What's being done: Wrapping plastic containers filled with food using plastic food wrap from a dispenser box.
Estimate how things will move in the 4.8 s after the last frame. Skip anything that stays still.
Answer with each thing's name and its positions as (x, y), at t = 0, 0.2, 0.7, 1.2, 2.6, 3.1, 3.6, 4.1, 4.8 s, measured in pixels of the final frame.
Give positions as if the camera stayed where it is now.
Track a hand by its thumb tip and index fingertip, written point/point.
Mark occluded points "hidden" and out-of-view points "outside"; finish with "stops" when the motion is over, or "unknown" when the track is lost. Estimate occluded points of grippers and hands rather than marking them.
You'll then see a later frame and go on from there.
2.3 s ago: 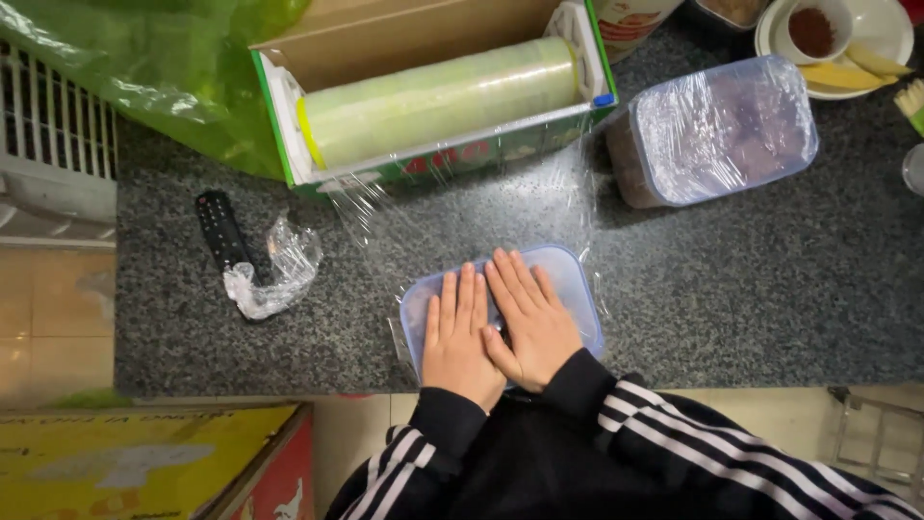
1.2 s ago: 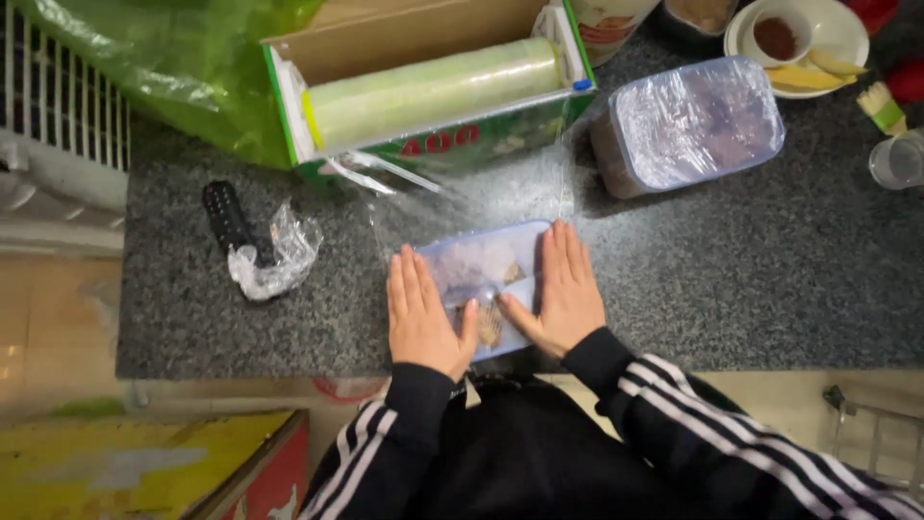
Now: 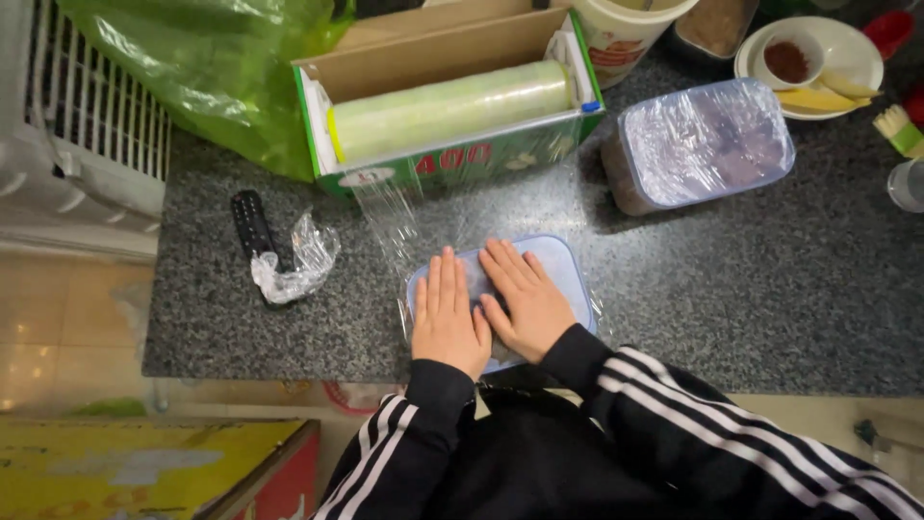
sheet of clear plastic wrap: (487, 267) (490, 268) (520, 270) (492, 260) (488, 264) (507, 311) (512, 321) (507, 317) (502, 310)
small blue slide cutter: (591, 107) (591, 107) (594, 104) hidden (340, 166) stops
left hand: (477, 313)/(461, 261) (484, 300)/(465, 251) (592, 115)/(587, 102) (504, 128)/(490, 126) (358, 201)/(362, 197) (392, 335)/(398, 324) (406, 369)/(409, 363) (406, 382)/(411, 372) (499, 306)/(471, 263)
right hand: (488, 296)/(483, 250) (555, 200)/(561, 185) (567, 131)/(568, 135) (572, 126)/(570, 132) (602, 138)/(595, 137) (642, 266)/(632, 264) (627, 306)/(621, 301) (624, 304)/(616, 297) (488, 306)/(484, 260)

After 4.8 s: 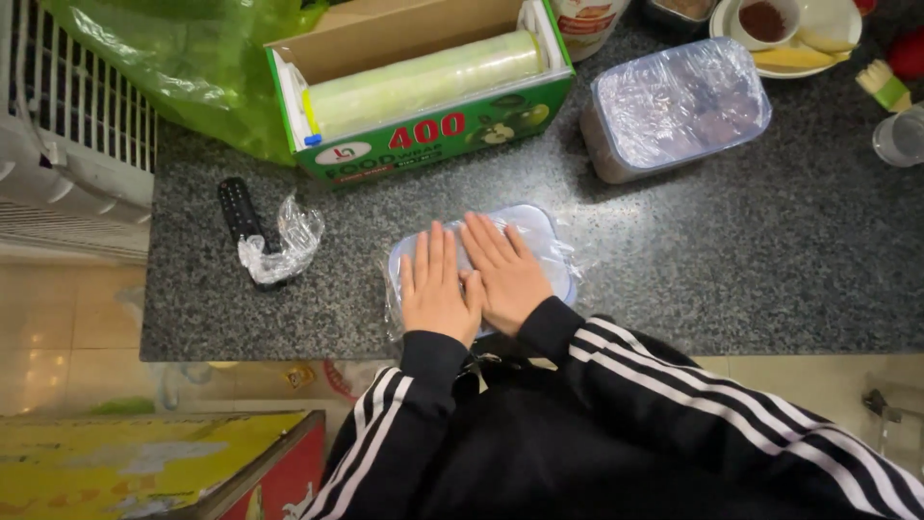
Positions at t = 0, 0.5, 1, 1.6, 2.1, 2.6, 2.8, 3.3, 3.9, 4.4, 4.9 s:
sheet of clear plastic wrap: (482, 276) (483, 273) (487, 289) (491, 320) (498, 342) (501, 321) (489, 282) (485, 271) stops
left hand: (478, 271)/(449, 231) (469, 270)/(397, 247) (387, 361)/(377, 339) (438, 432)/(440, 430) (419, 456)/(417, 466) (388, 387)/(390, 406) (371, 304)/(378, 307) (382, 276)/(383, 279) (365, 259)/(356, 260) (475, 269)/(459, 225) (462, 268)/(400, 238)
right hand: (467, 272)/(461, 226) (483, 256)/(528, 206) (627, 279)/(615, 260) (589, 390)/(585, 389) (631, 401)/(629, 407) (657, 310)/(642, 314) (609, 232)/(604, 237) (571, 208)/(579, 210) (574, 197)/(575, 197) (471, 271)/(471, 223) (515, 249)/(542, 204)

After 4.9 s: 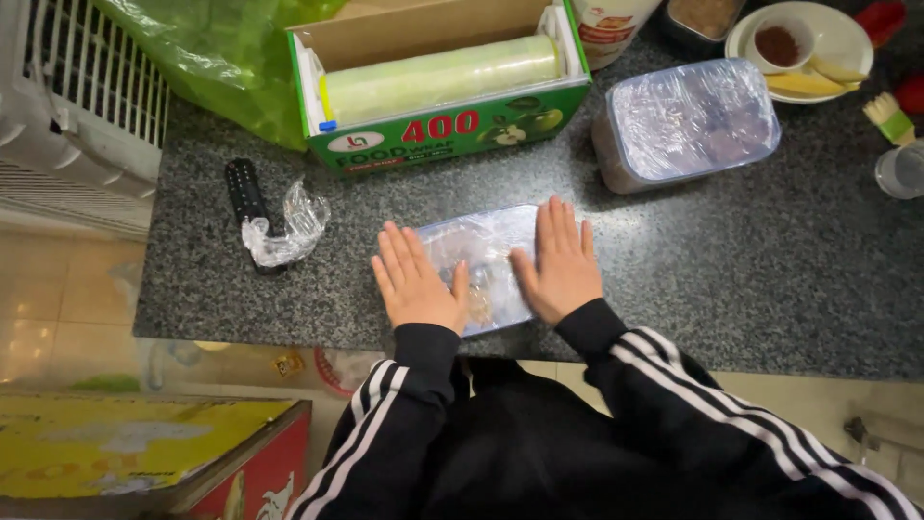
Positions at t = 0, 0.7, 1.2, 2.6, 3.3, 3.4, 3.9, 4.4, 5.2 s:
left hand: (463, 265)/(404, 230) (556, 256)/(541, 207) (544, 259)/(529, 205) (554, 282)/(562, 234) (556, 283)/(561, 234) (555, 284)/(560, 234) (554, 284)/(559, 234) (553, 284)/(552, 231) (535, 290)/(539, 225)
right hand: (517, 249)/(547, 207) (584, 193)/(540, 191) (544, 227)/(533, 202) (574, 260)/(568, 251) (574, 254)/(582, 238) (567, 252)/(569, 243) (620, 239)/(603, 237) (565, 251)/(563, 226) (542, 285)/(549, 240)

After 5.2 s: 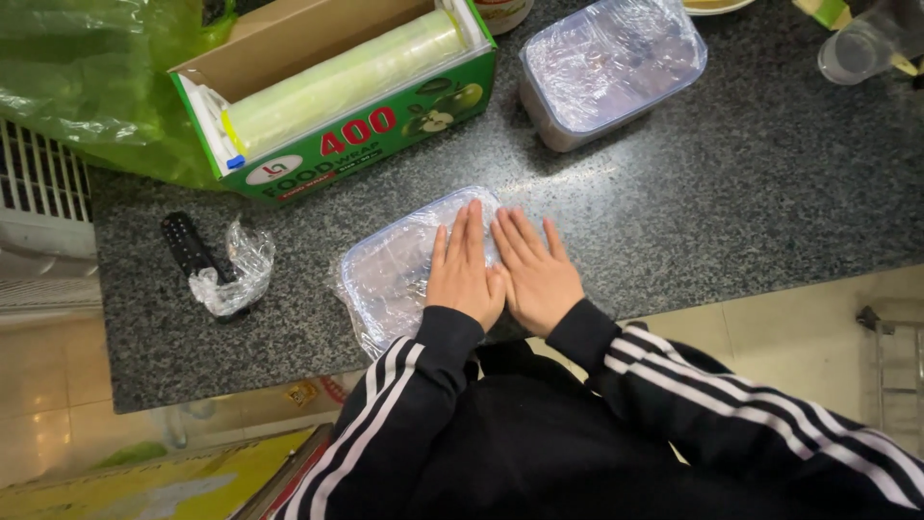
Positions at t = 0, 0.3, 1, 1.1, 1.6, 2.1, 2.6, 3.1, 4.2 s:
sheet of clear plastic wrap: (437, 272) (437, 270) (436, 271) (436, 271) (436, 273) (440, 276) (423, 283) (425, 282) (411, 291)
left hand: (492, 274)/(478, 209) (500, 267)/(489, 211) (510, 262)/(513, 219) (509, 263)/(514, 219) (512, 269)/(517, 226) (526, 304)/(535, 278) (356, 328)/(326, 314) (379, 338)/(383, 333) (404, 361)/(382, 331)
right hand: (496, 268)/(491, 222) (500, 307)/(489, 268) (528, 261)/(531, 258) (530, 260)/(533, 260) (534, 290)/(531, 264) (571, 258)/(557, 246) (435, 297)/(409, 271) (370, 347)/(349, 295) (389, 321)/(356, 280)

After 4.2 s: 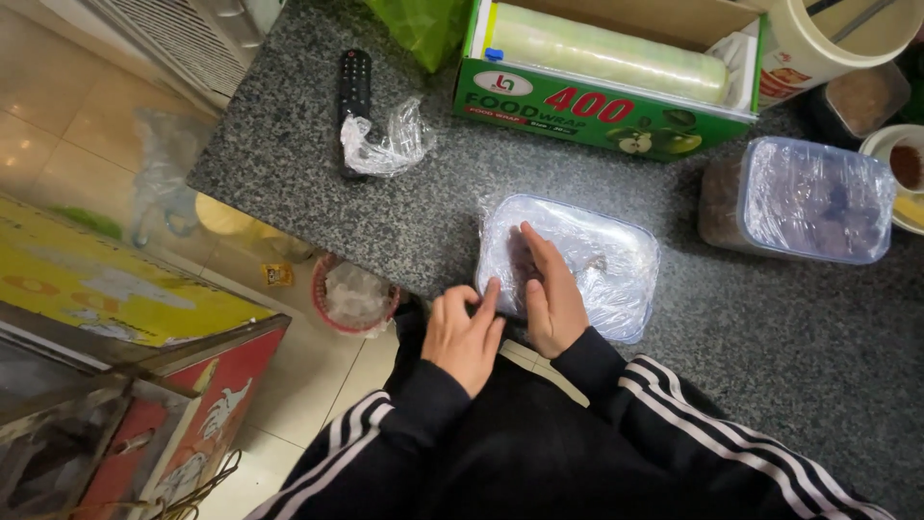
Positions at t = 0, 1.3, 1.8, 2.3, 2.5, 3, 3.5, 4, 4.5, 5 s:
left hand: (498, 321)/(498, 282) (501, 255)/(484, 217) (502, 227)/(505, 187) (531, 259)/(520, 211) (525, 254)/(517, 209) (506, 204)/(502, 189) (516, 248)/(528, 206) (560, 253)/(553, 194) (535, 257)/(519, 200) (489, 237)/(483, 209)
right hand: (534, 281)/(526, 226) (503, 276)/(496, 234) (507, 277)/(499, 234) (548, 269)/(521, 246) (554, 261)/(536, 234) (524, 262)/(530, 225) (525, 260)/(523, 234) (589, 265)/(626, 222) (614, 284)/(654, 245) (648, 277)/(634, 268)

